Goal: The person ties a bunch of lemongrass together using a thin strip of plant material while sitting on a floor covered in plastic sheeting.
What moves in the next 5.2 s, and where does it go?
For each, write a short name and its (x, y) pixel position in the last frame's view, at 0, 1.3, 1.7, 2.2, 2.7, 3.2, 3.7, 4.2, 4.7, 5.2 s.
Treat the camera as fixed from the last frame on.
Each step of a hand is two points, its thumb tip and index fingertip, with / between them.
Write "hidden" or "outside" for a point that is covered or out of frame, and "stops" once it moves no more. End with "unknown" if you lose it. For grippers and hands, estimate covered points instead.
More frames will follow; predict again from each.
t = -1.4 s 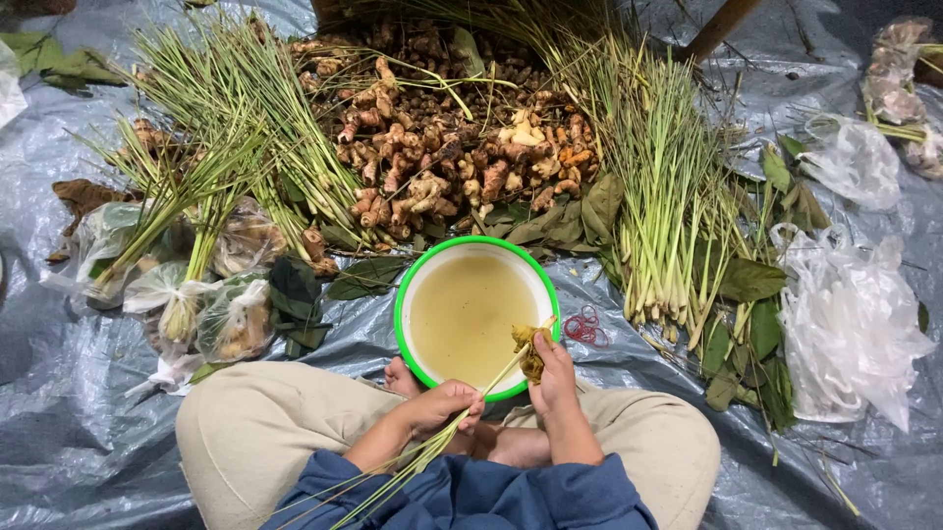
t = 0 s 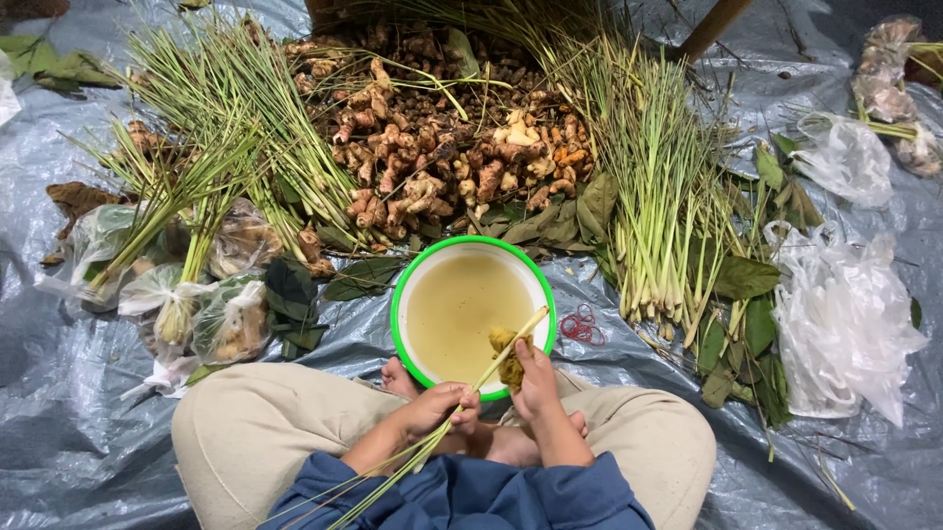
crumpled yellow-brown cloth: (508, 355) (498, 366) (512, 359) (523, 355) (533, 351) (534, 347) (494, 365) (476, 381) (484, 376) (501, 365)
left hand: (475, 390)/(463, 406) (478, 397)/(477, 407) (482, 403)/(479, 413) (489, 406)/(472, 419) (490, 407)/(457, 414) (491, 408)/(460, 419) (484, 397)/(453, 408) (479, 393)/(451, 405) (485, 389)/(461, 407) (488, 392)/(465, 413)
right hand: (517, 341)/(506, 336) (494, 345)/(494, 357) (511, 338)/(509, 347) (524, 340)/(517, 335) (536, 335)/(530, 332) (546, 329)/(534, 330) (499, 351)/(488, 351) (470, 375)/(470, 384) (483, 366)/(480, 369) (502, 352)/(495, 348)

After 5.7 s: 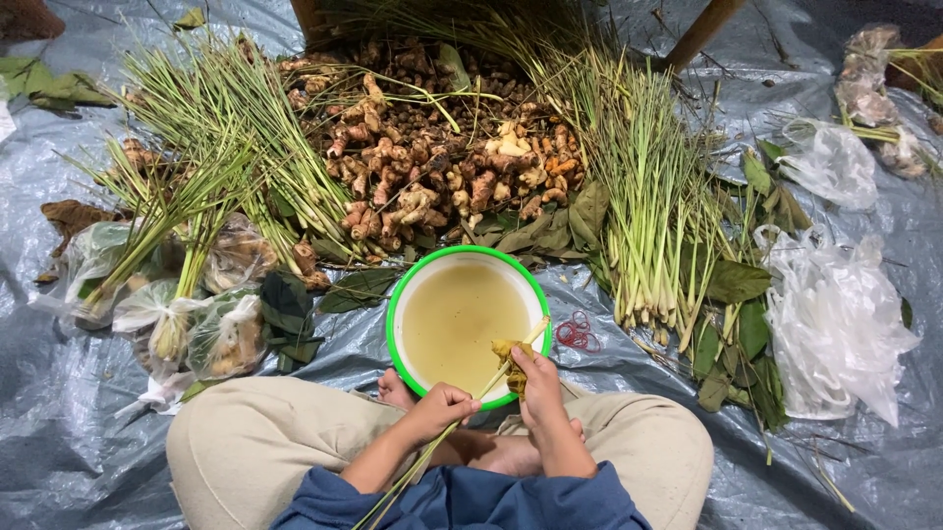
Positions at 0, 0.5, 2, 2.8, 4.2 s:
lemongrass stalk: (448, 430) (449, 431) (449, 435) (424, 392) (529, 196)
crumpled yellow-brown cloth: (511, 364) (520, 359) (546, 350) (543, 346) (543, 360)
left hand: (485, 404)/(460, 425) (485, 406)/(462, 428) (486, 413)/(461, 434) (455, 366)/(487, 368) (556, 294)/(555, 281)
right hand: (513, 349)/(507, 343) (523, 345)/(519, 340) (551, 334)/(547, 333) (540, 336)/(541, 330) (553, 347)/(550, 363)

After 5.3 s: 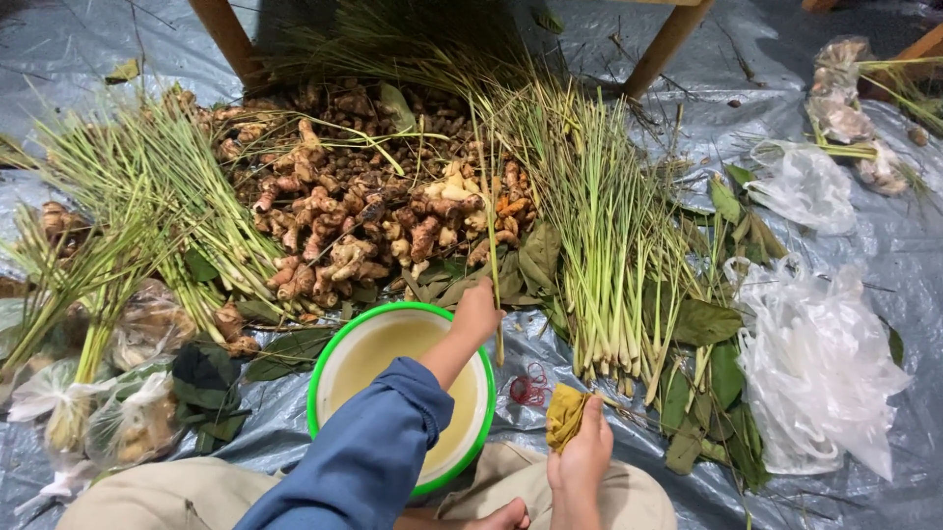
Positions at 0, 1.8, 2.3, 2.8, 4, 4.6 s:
lemongrass stalk: (492, 243) (426, 248) stops
lemongrass stalk: hidden hidden (540, 259) (487, 307) (384, 351) (363, 366)
crumpled yellow-brown cloth: (564, 415) hidden hidden (361, 486) (377, 429) (350, 447)
left hand: (502, 313)/(491, 299) (557, 356)/(559, 326) (544, 336)/(549, 323) (485, 383)/(483, 350) (351, 433)/(372, 434) (334, 448)/(341, 474)

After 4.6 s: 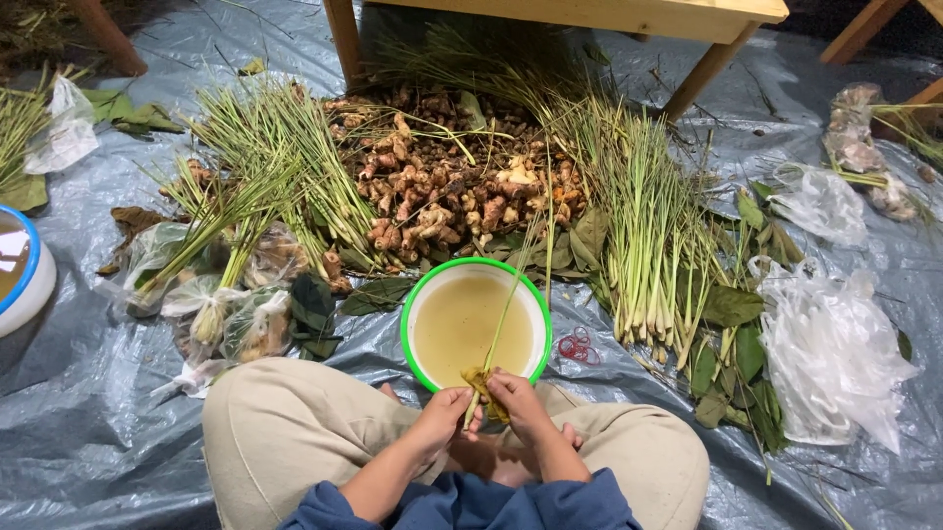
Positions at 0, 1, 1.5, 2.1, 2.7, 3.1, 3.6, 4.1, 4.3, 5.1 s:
lemongrass stalk: (501, 321) (508, 329) (513, 335) (515, 358) (517, 373) (507, 350) stops
crumpled yellow-brown cloth: (485, 390) (484, 397) (495, 388) (505, 380) (519, 377) (491, 399) (476, 414) (477, 411) (481, 407) (490, 398)
left hand: (473, 388)/(481, 410) (476, 399)/(476, 418) (480, 403)/(483, 421) (488, 423)/(473, 435) (487, 431)/(478, 444) (475, 420)/(485, 438) (470, 413)/(477, 433) (482, 419)/(481, 444) stops
right hand: (487, 379)/(488, 396) (480, 389)/(477, 391) (492, 376)/(483, 371) (505, 366)/(501, 366) (527, 361)/(518, 360) (503, 382)/(486, 388) (478, 412)/(478, 419) (474, 407)/(480, 416) (476, 403)/(481, 412) (485, 390)/(477, 383)

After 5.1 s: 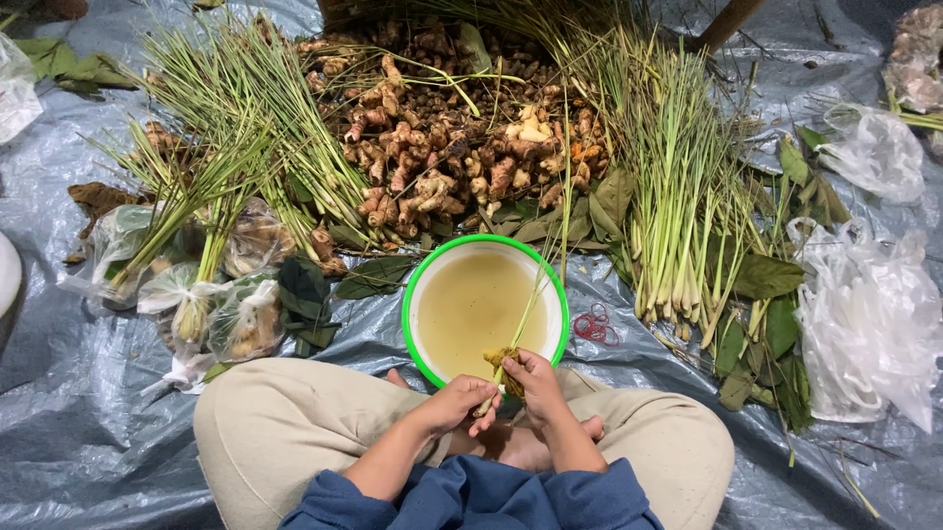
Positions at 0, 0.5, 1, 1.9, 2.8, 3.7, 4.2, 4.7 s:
lemongrass stalk: (523, 319) (521, 322) (511, 321) (524, 330) (529, 335) (535, 340) (536, 338) (516, 324)
crumpled yellow-brown cloth: (505, 368) (503, 366) (498, 373) (510, 364) (525, 356) (533, 354) (533, 351) (503, 365)
left hand: (499, 384)/(497, 410) (498, 388)/(496, 414) (490, 377)/(491, 401) (498, 390)/(492, 416) (500, 395)/(495, 423) (501, 406)/(499, 435) (498, 401)/(498, 411) (491, 383)/(500, 391)
right hand: (500, 360)/(492, 353) (502, 356)/(500, 355) (491, 359)/(492, 370) (509, 353)/(506, 354) (522, 343)/(517, 343) (532, 339)/(529, 338) (531, 338)/(527, 342) (501, 358)/(501, 369)

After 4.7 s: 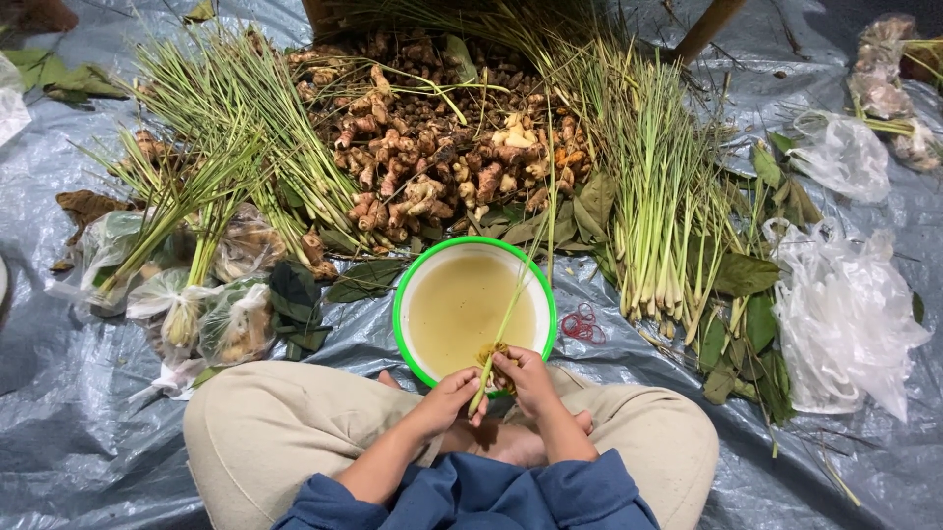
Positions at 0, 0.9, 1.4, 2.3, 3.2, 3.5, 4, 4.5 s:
lemongrass stalk: (505, 321) (510, 316) (508, 321) (512, 323) (515, 333) (515, 339) (517, 343) (519, 347)
crumpled yellow-brown cloth: (494, 362) (488, 373) (488, 370) (496, 367) (505, 361) (507, 359) (511, 358) (516, 355)
left hand: (482, 379)/(491, 387) (480, 376)/(481, 384) (484, 378)/(487, 385) (491, 387)/(490, 400) (494, 401)/(494, 412) (495, 404)/(491, 416) (496, 411)/(489, 424) (497, 418)/(488, 431)
right hand: (491, 355)/(492, 366) (481, 365)/(483, 368) (484, 359)/(483, 368) (493, 356)/(490, 361) (505, 351)/(500, 355) (509, 348)/(502, 352) (514, 345)/(505, 348) (520, 343)/(513, 346)

